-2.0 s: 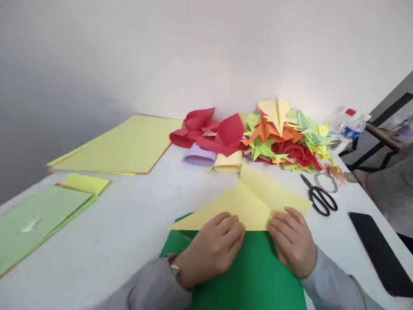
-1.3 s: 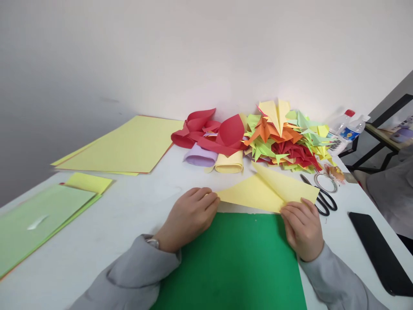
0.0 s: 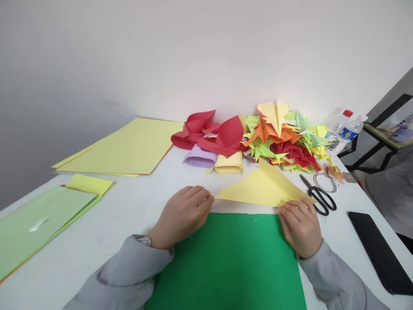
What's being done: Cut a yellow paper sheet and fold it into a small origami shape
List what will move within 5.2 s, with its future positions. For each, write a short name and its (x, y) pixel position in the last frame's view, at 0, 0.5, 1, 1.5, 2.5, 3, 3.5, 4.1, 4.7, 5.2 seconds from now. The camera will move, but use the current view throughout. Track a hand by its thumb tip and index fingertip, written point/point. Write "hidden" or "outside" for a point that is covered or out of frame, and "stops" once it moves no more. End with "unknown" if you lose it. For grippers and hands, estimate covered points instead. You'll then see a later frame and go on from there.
folded yellow paper sheet: (263, 187) (267, 197) (270, 200) (270, 200) (267, 205) (275, 204) (269, 206) (259, 204) stops
left hand: (211, 200)/(211, 205) (233, 231)/(239, 233) (231, 230)/(237, 235) (228, 231)/(231, 239) (246, 243)/(247, 241) (236, 227)/(234, 232) (245, 239)/(244, 241) (238, 230)/(242, 233) (236, 218)/(247, 221) (236, 215)/(243, 219)
right hand: (282, 212)/(277, 212) (265, 222)/(259, 216) (274, 220)/(264, 217) (274, 221)/(263, 218) (262, 232)/(255, 230) (266, 226)/(259, 226) (260, 234)/(254, 233) (268, 228)/(261, 226) stops

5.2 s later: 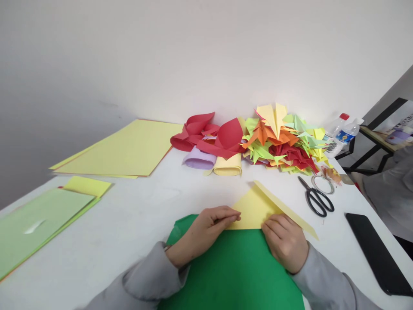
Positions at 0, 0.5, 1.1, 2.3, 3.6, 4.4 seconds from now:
folded yellow paper sheet: (260, 208) (259, 208) (261, 207) (250, 206) (216, 188) (223, 189)
black scissors: (315, 195) (315, 195) (315, 195) (315, 195) (321, 191) (299, 206)
left hand: (235, 216)/(243, 221) (235, 219)/(232, 228) (236, 219)/(246, 220) (235, 220)/(234, 221) (244, 204)/(236, 190) (234, 197)/(232, 189)
right hand: (266, 229)/(260, 227) (268, 226)/(262, 225) (268, 225)/(262, 224) (290, 211)/(281, 209) (315, 201)/(312, 196) (304, 220)/(292, 207)

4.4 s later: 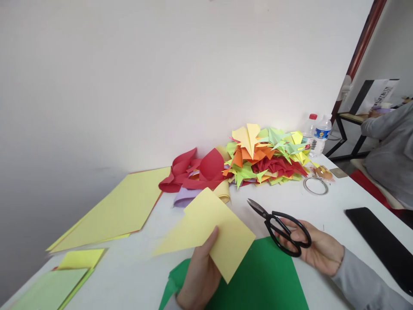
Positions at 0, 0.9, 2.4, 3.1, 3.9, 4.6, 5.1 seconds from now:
black scissors: (276, 225) (277, 256) stops
left hand: (221, 229)/(221, 220) (219, 228)/(221, 220) (238, 238)/(235, 228) stops
right hand: (291, 237)/(280, 223) (285, 241)/(264, 267) (289, 233)/(258, 262) (289, 233)/(257, 263) (289, 236)/(258, 268) stops

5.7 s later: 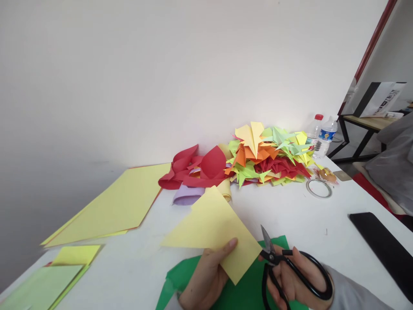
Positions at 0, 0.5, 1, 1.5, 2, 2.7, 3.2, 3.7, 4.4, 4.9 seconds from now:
left hand: (237, 239)/(237, 226) (232, 238)/(230, 224) (233, 237)/(227, 220) (234, 237)/(232, 222) (233, 236)/(231, 221) (237, 238)/(236, 225) (235, 237)/(235, 223) stops
right hand: (292, 243)/(256, 261) (290, 247)/(259, 265) (290, 251)/(255, 265) (294, 246)/(257, 264) stops

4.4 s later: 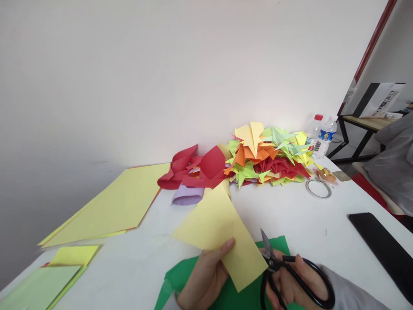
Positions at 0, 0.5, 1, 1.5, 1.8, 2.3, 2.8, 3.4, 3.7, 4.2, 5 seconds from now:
left hand: (236, 240)/(231, 222) (235, 240)/(232, 222) (237, 241)/(233, 223) (235, 240)/(230, 221) (236, 241)/(232, 222) (238, 242)/(236, 225) (236, 240)/(231, 222) (238, 243)/(238, 226) (236, 241)/(233, 223) (238, 244)/(237, 226) (237, 241)/(235, 223)
right hand: (297, 251)/(251, 261) (296, 248)/(252, 257) (295, 251)/(250, 259) (296, 247)/(251, 258) (295, 249)/(251, 260) (295, 248)/(249, 258) (297, 248)/(253, 261) (296, 249)/(250, 259) (298, 246)/(253, 257) (297, 249)/(251, 262) (301, 243)/(252, 251)

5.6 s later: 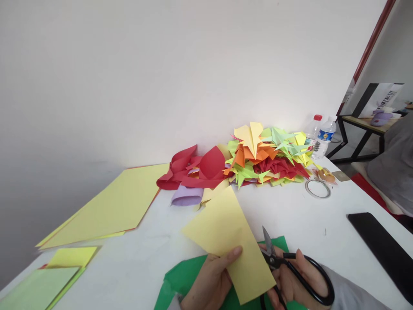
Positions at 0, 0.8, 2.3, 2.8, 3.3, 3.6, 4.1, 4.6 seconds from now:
left hand: (243, 247)/(250, 241) (234, 237)/(235, 226) (237, 241)/(246, 235) (235, 239)/(241, 232) (236, 239)/(242, 231) (239, 243)/(249, 238) (237, 240)/(246, 233) (241, 244)/(252, 237)

